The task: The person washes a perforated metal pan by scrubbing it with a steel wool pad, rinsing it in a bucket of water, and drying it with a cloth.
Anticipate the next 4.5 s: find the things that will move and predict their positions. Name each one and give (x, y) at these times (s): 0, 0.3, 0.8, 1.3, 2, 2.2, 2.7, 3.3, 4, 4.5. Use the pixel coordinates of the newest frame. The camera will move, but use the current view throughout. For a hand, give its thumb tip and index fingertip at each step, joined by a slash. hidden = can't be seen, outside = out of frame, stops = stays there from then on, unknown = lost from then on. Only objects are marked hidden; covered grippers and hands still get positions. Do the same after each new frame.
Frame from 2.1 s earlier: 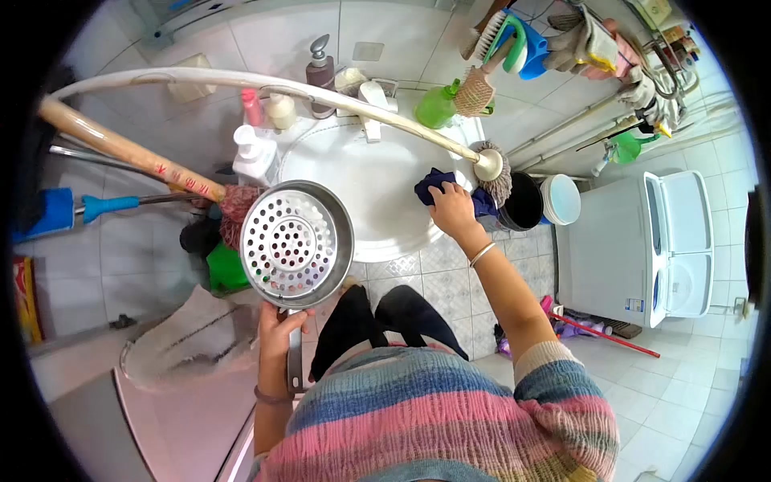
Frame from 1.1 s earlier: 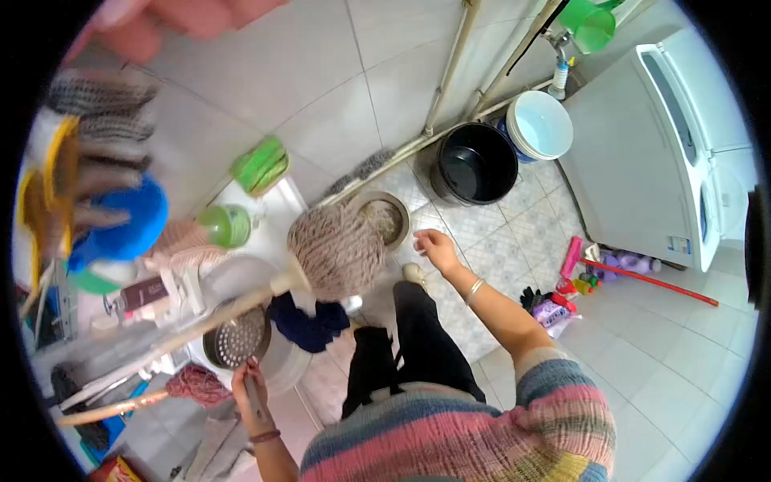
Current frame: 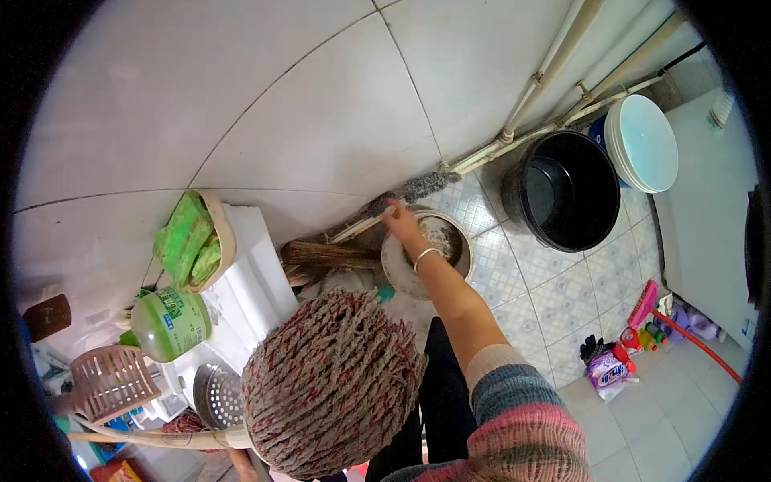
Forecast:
perforated steel pan with handle: (220, 398) (216, 397) (213, 392) (224, 420) (192, 425) (191, 419) (188, 428) (192, 441) stops
steel wool pad: (416, 190) (415, 202) (442, 217) (508, 394) (240, 379) (258, 371) (192, 443) (202, 461) (200, 459) (191, 455)
left hand: (240, 445)/(245, 439) (253, 448)/(243, 436) (247, 436)/(253, 425) (240, 445)/(245, 444) (219, 458)/(209, 439) (217, 456)/(208, 434) (213, 473)/(203, 442) outside/(209, 452) stops
right hand: (383, 214)/(387, 202) (375, 211)/(387, 196) (438, 217)/(433, 205) (521, 404)/(537, 336) (251, 388)/(243, 369) (258, 368)/(252, 351) (203, 446)/(186, 439) (210, 461)/(199, 459) (207, 459)/(197, 457) (196, 454)/(188, 451)

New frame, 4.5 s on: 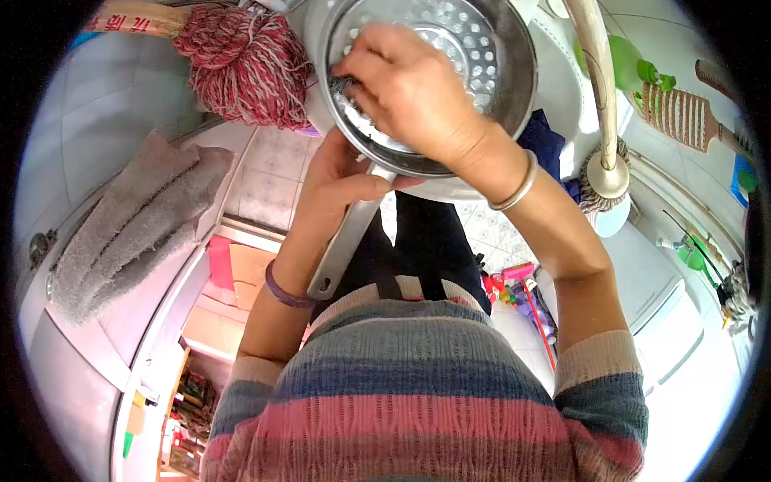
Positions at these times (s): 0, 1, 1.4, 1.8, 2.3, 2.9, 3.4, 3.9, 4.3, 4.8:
perforated steel pan with handle: (430, 72) (434, 82) (440, 85) (437, 86) (424, 83) (427, 83) (430, 81) (433, 78) (435, 76) (431, 71)
steel wool pad: (347, 87) (368, 121) (372, 123) (365, 98) (440, 95) (367, 122) (366, 120) (368, 118) (398, 75) (391, 87)
left hand: (386, 187)/(378, 115) (386, 190)/(374, 115) (391, 192)/(384, 117) (396, 196)/(386, 125) (384, 196)/(369, 118) (391, 204)/(372, 113) (393, 204)/(376, 117) stops
right hand: (359, 93)/(349, 74) (374, 123)/(363, 108) (378, 121)/(368, 109) (365, 99)/(359, 85) (432, 98)/(430, 71) (381, 113)/(372, 100) (382, 116)/(373, 109) (389, 122)/(373, 111) (412, 83)/(397, 64) (415, 95)/(400, 76)

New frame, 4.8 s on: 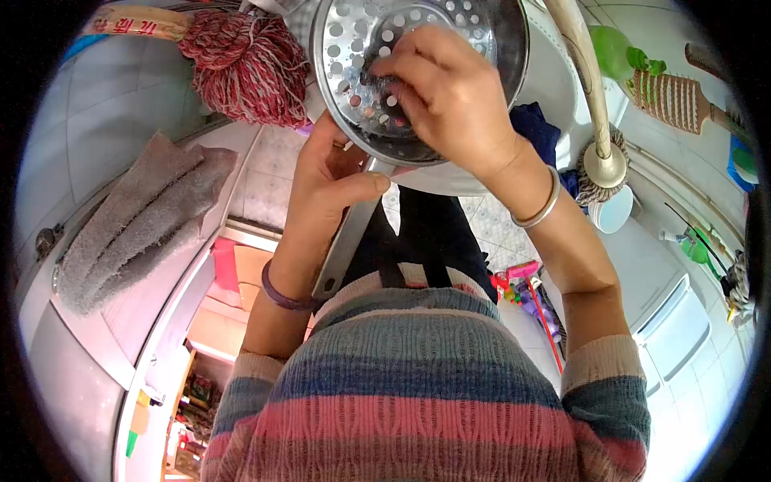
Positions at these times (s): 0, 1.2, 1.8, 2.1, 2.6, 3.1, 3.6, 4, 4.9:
perforated steel pan with handle: (418, 64) (425, 55) (421, 56) (424, 58) (442, 66) (429, 67) stops
steel wool pad: (381, 81) (404, 87) (385, 96) (388, 94) (358, 60) (368, 115) (373, 101) (366, 133) (371, 130)
left hand: (389, 186)/(371, 101) (385, 174)/(372, 91) (383, 183)/(372, 98) (382, 178)/(373, 96) (401, 194)/(379, 101) (387, 190)/(336, 80) (388, 194)/(342, 77) (393, 196)/(331, 74) (390, 182)/(322, 70)
right hand: (405, 87)/(388, 69) (404, 106)/(376, 88) (401, 113)/(368, 95) (401, 118)/(372, 100) (376, 73)/(345, 52) (383, 131)/(376, 118) (392, 120)/(370, 104) (371, 125)/(365, 111) (371, 121)/(358, 114)

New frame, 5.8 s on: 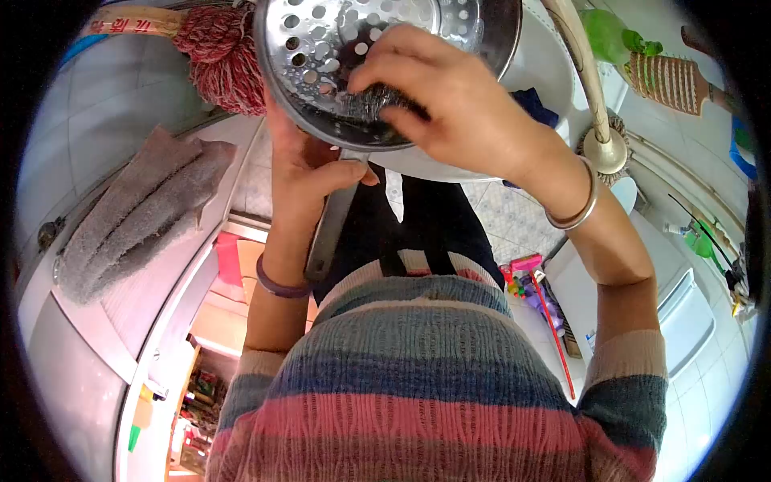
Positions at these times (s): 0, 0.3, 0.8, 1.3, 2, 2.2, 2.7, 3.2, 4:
perforated steel pan with handle: (388, 39) (392, 36) (411, 43) (403, 44) (416, 50) (409, 46) (395, 42) (409, 43) (423, 46)
steel wool pad: (376, 102) (403, 93) (355, 113) (364, 117) (342, 105) (365, 115) (382, 119) (362, 113) (341, 71)
left hand: (363, 166)/(293, 69) (363, 159)/(308, 73) (366, 175)/(302, 63) (366, 177)/(301, 65) (371, 176)/(313, 69) (367, 169)/(302, 62) (362, 161)/(299, 50) (363, 162)/(304, 52) (374, 163)/(332, 55)
right hand: (393, 107)/(365, 87) (430, 96)/(400, 77) (382, 122)/(370, 110) (388, 119)/(375, 113) (355, 104)/(346, 97) (385, 113)/(370, 106) (392, 112)/(374, 106) (375, 108)/(363, 104) (347, 71)/(336, 58)

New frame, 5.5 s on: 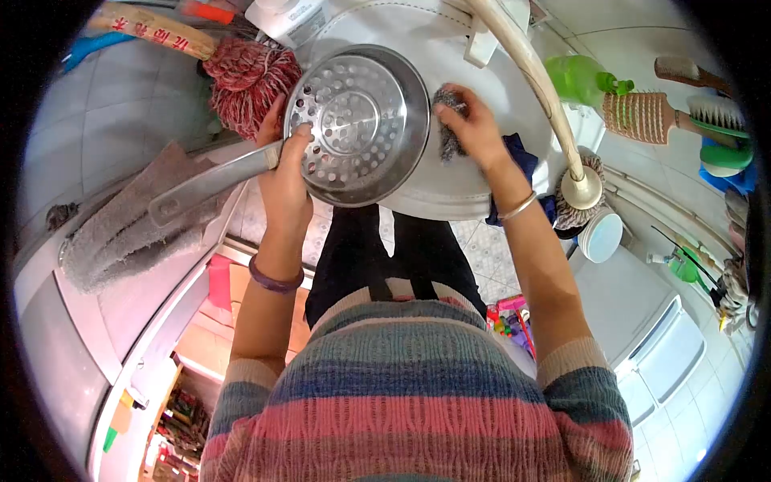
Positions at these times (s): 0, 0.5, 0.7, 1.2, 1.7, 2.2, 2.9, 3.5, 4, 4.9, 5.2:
perforated steel pan with handle: (357, 125) (351, 109) (379, 116) (367, 124) (375, 125) (387, 133) (413, 125) (420, 125) (413, 126) (412, 117) (412, 115)
steel wool pad: (449, 118) (466, 128) (326, 154) (327, 173) (329, 172) (333, 162) (368, 164) (358, 163) (366, 172) (364, 161) (363, 154)
left hand: (304, 126)/(285, 99) (276, 113)/(275, 86) (297, 109)/(294, 73) (281, 115)/(287, 88) (290, 105)/(303, 85) (304, 105)/(323, 89) (323, 93)/(339, 83) (320, 93)/(338, 79) (319, 97)/(338, 80) (325, 83)/(352, 74) (322, 84)/(349, 72)
right hand: (438, 110)/(447, 94) (453, 117)/(462, 100) (337, 166)/(323, 150) (343, 189)/(335, 180) (339, 184)/(334, 179) (345, 171)/(330, 161) (374, 175)/(366, 169) (371, 167)/(361, 162) (372, 178)/(360, 171) (374, 165)/(363, 160) (370, 161)/(361, 151)

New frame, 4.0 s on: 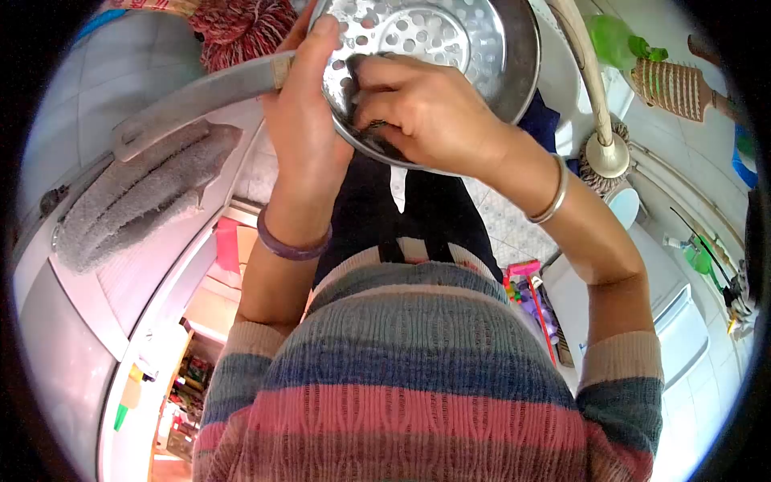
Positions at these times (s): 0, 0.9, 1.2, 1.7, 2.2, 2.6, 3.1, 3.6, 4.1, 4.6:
perforated steel pan with handle: (425, 63) (423, 52) (424, 50) (411, 49) (422, 39) (429, 38) (418, 51) (415, 62) (413, 66) (417, 70)
steel wool pad: (369, 116) (367, 104) (365, 96) (450, 59) (357, 63) (329, 51) (346, 79) (374, 28) (378, 16) (371, 31)
left hand: (310, 30)/(335, 14) (317, 15)/(350, 7) (313, 16)/(347, 5) (307, 22)/(320, 7) (259, 24)/outside (259, 32)/outside (295, 36)/(327, 7) (301, 48)/(330, 26) (314, 56)/(327, 33) (323, 56)/(335, 31)
right hand: (376, 124)/(362, 115) (379, 108)/(366, 102) (374, 103)/(363, 92) (441, 38)/(435, 9) (377, 103)/(369, 93) (343, 71)/(337, 53) (345, 98)/(343, 83) (368, 21)/(370, 6) (374, 17)/(372, 3) (368, 32)/(368, 26)

